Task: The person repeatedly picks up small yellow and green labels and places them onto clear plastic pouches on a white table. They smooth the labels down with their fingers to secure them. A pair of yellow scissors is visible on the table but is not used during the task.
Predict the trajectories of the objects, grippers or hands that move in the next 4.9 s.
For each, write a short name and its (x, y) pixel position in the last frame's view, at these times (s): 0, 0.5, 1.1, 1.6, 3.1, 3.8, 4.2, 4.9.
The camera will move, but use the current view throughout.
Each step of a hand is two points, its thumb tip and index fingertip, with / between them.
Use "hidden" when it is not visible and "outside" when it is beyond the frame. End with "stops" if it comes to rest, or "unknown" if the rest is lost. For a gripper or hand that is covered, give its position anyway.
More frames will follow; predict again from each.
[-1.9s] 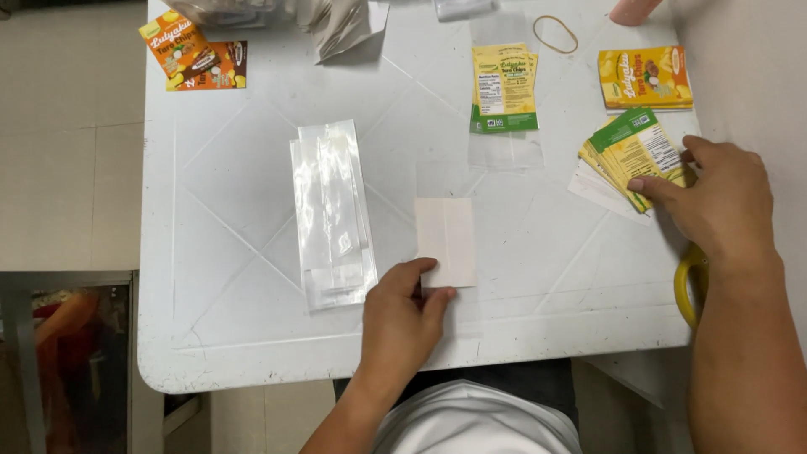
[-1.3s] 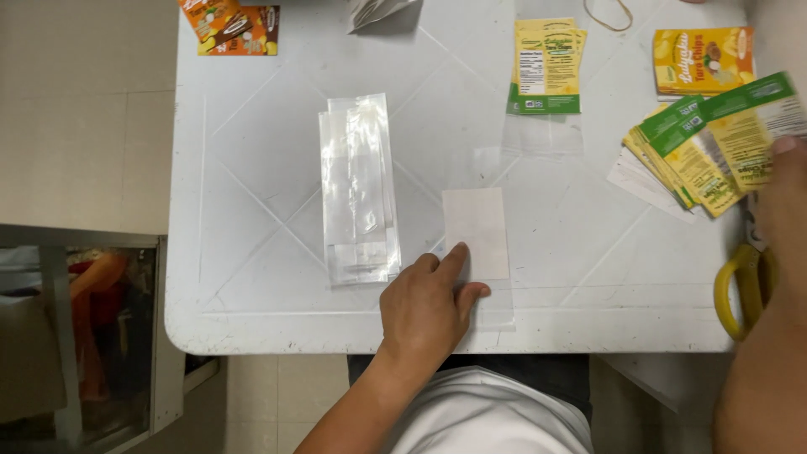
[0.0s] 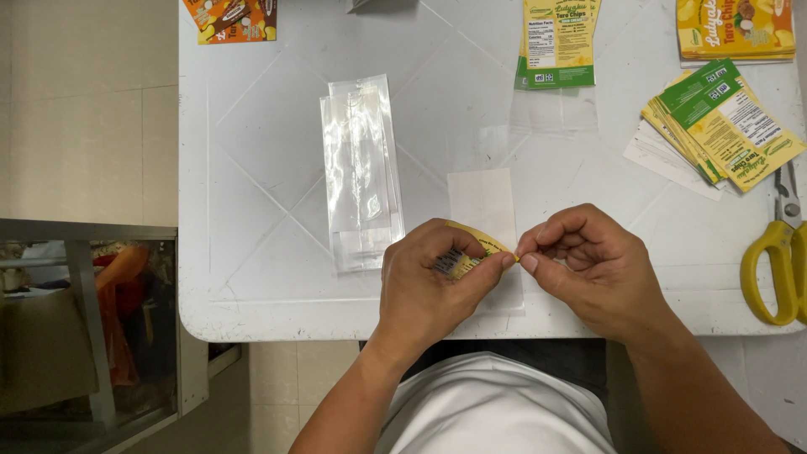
yellow and green label: (474, 248) (478, 248) (482, 251) (483, 251) (476, 216) (469, 217) (474, 215) (480, 214)
left hand: (508, 255)/(481, 265) (514, 255)/(485, 265) (515, 254)/(486, 264) (514, 249)/(487, 264) (514, 254)/(517, 258) (512, 252)/(513, 257) (520, 253)/(518, 261) (519, 256)/(517, 267)
right hand: (527, 263)/(542, 245) (529, 263)/(554, 245) (531, 267)/(556, 249) (530, 264)/(552, 245) (531, 256)/(541, 258) (533, 259)/(557, 240) (537, 258)/(572, 242) (536, 261)/(578, 249)

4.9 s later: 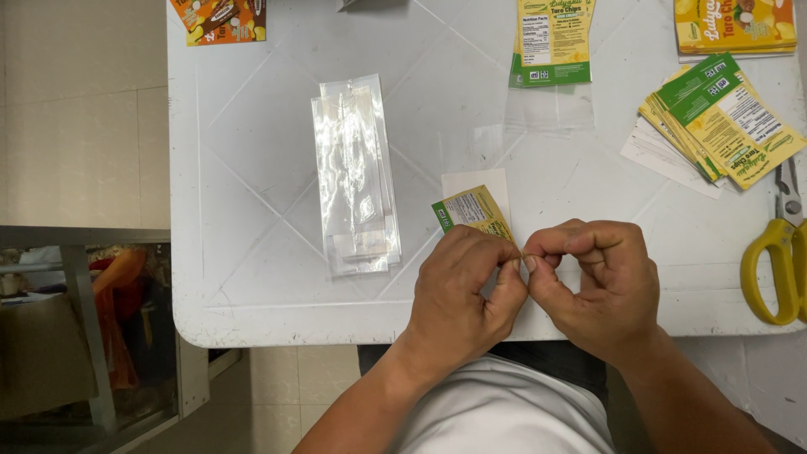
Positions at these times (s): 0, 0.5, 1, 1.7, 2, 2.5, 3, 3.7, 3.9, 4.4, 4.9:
yellow and green label: (473, 217) (499, 266) (510, 239) (488, 243) (483, 232) (477, 214) stops
left hand: (513, 260)/(511, 271) (479, 272)/(481, 272) (498, 250)/(467, 214) (479, 236)/(436, 200) (466, 238)/(439, 201) (455, 225)/(438, 193) (462, 228)/(462, 201) (469, 233)/(460, 199) stops
right hand: (531, 264)/(573, 252) (543, 232)/(537, 231) (501, 258)/(491, 274) (502, 247)/(501, 248) (501, 237)/(510, 243) (505, 231)/(517, 232) stops

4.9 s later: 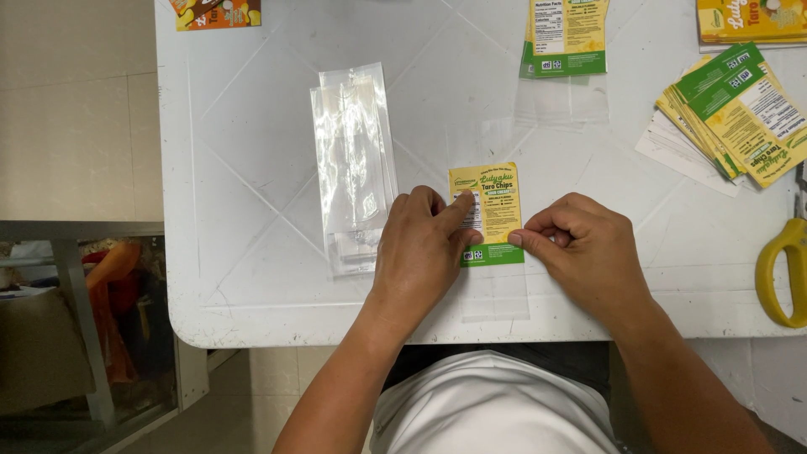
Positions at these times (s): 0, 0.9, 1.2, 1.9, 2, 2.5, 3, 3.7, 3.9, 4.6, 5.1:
yellow and green label: (487, 214) (488, 215) (487, 215) (487, 215) (487, 215) (486, 215) (487, 216) (487, 218) (486, 220) (489, 218) (498, 182)
left hand: (477, 234)/(468, 199) (477, 233)/(469, 199) (477, 232)/(468, 198) (477, 232)/(468, 198) (476, 232)/(468, 199) (476, 232)/(469, 197) (477, 232)/(469, 198) (474, 232)/(469, 200) (473, 233)/(468, 200) (452, 201)/(437, 162) (486, 193)/(436, 126)
right hand: (517, 233)/(528, 234) (517, 234)/(529, 235) (516, 233)/(528, 234) (514, 234)/(527, 234) (514, 234)/(528, 234) (517, 235)/(526, 235) (518, 236)/(526, 234) (514, 153)/(545, 146) (511, 168)/(532, 168) (510, 179)/(514, 180) (508, 182)/(509, 182)

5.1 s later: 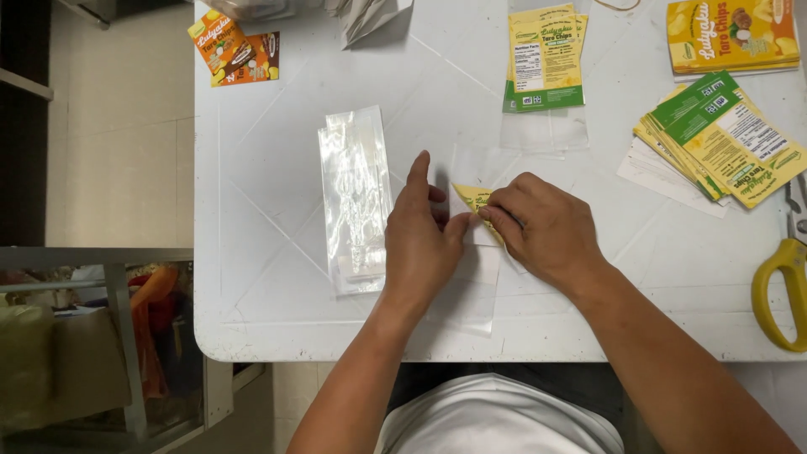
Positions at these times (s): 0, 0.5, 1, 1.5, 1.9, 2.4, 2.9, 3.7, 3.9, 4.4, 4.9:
yellow and green label: (482, 207) (474, 241) (465, 247) (468, 302) (470, 284) (571, 78) (560, 77) stops
clear plastic pouch with white patch: (474, 248) (476, 249) (467, 257) (470, 306) (473, 290) (569, 89) (556, 86) stops
white label backing paper: (477, 252) (383, 345) (359, 328) (349, 305) (351, 286) (347, 23) outside (364, 22) stops
yellow and green label: (731, 139) (731, 139) (731, 139) (731, 139) (731, 139) (731, 139) (731, 139) (731, 139) (724, 138) (732, 134) (757, 136)
clear plastic pouch with white patch: (356, 199) (356, 199) (356, 199) (356, 199) (356, 199) (356, 199) (356, 199) (350, 205) (325, 213) (456, 234) (458, 239)
left hand: (468, 217)/(422, 159) (364, 351)/(319, 287) (329, 338)/(307, 327) (310, 304)/(314, 292) (310, 284)/(314, 274) (330, 112)/(313, 65) outside (367, 213)/(302, 160) (320, 204)/(272, 161) (459, 242)/(448, 202) (444, 233)/(441, 198)
right hand: (491, 207)/(493, 207) (491, 230)/(469, 219) (443, 298)/(457, 244) (478, 371)/(456, 329) (532, 345)/(500, 316) (609, 164)/(573, 114) (562, 230)/(544, 210) (733, 168)/(794, 140) (728, 171)/(785, 181) (763, 156)/(801, 125) (791, 147)/outside

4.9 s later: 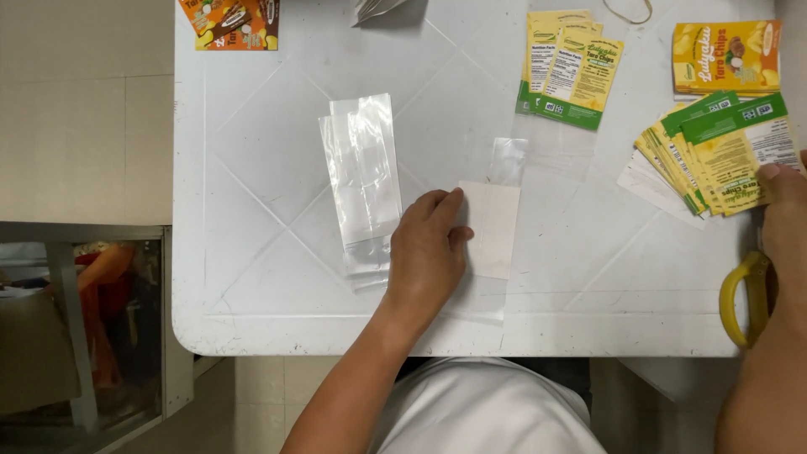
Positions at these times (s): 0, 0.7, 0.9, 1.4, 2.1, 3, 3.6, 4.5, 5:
yellow and green label: (744, 154) (554, 252) (505, 237) (476, 256) (475, 246) (480, 245) (487, 242) (488, 256) (486, 257)
clear plastic pouch with white patch: (484, 237) (497, 218) stops
left hand: (456, 227)/(457, 192) (505, 248)/(526, 218) (460, 245)/(464, 253) (502, 254)/(476, 256) (508, 252)/(474, 259) (511, 245)/(479, 254) (516, 248)/(483, 250) (483, 234)/(491, 236) (517, 254)/(503, 257)
right hand: (770, 166)/(788, 155) (552, 254)/(555, 218) (546, 241)/(548, 223) (528, 258)/(531, 238) (526, 258)/(543, 246) (530, 250)/(544, 245) (533, 253)/(553, 240) (537, 244)/(550, 228) (538, 260)/(556, 237)

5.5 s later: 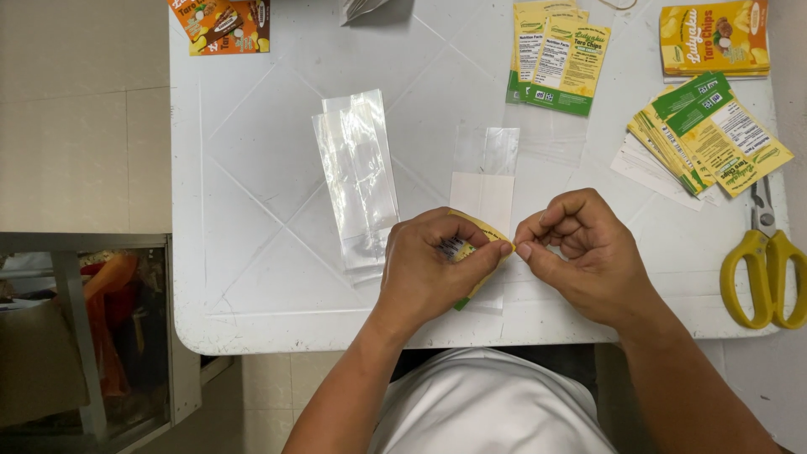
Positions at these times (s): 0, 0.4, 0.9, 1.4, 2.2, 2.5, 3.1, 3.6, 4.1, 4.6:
yellow and green label: (474, 248) (475, 249) (475, 249) (475, 238) (479, 233) (479, 229) (479, 230) (481, 233) (474, 209) (468, 207)
left hand: (507, 244)/(488, 247) (509, 244)/(489, 248) (509, 244)/(491, 249) (510, 242)/(490, 248) (513, 236)/(495, 246) (513, 238)/(493, 246) (513, 231)/(495, 244) (517, 234)/(503, 236) (514, 240)/(525, 240) (509, 234)/(514, 241)
right hand: (531, 250)/(547, 224) (529, 249)/(544, 225) (529, 250)/(548, 227) (526, 249)/(544, 231) (528, 244)/(550, 229) (532, 246)/(555, 226) (529, 242)/(551, 227) (533, 240)/(559, 222) (534, 234)/(562, 218) (531, 232)/(549, 226)

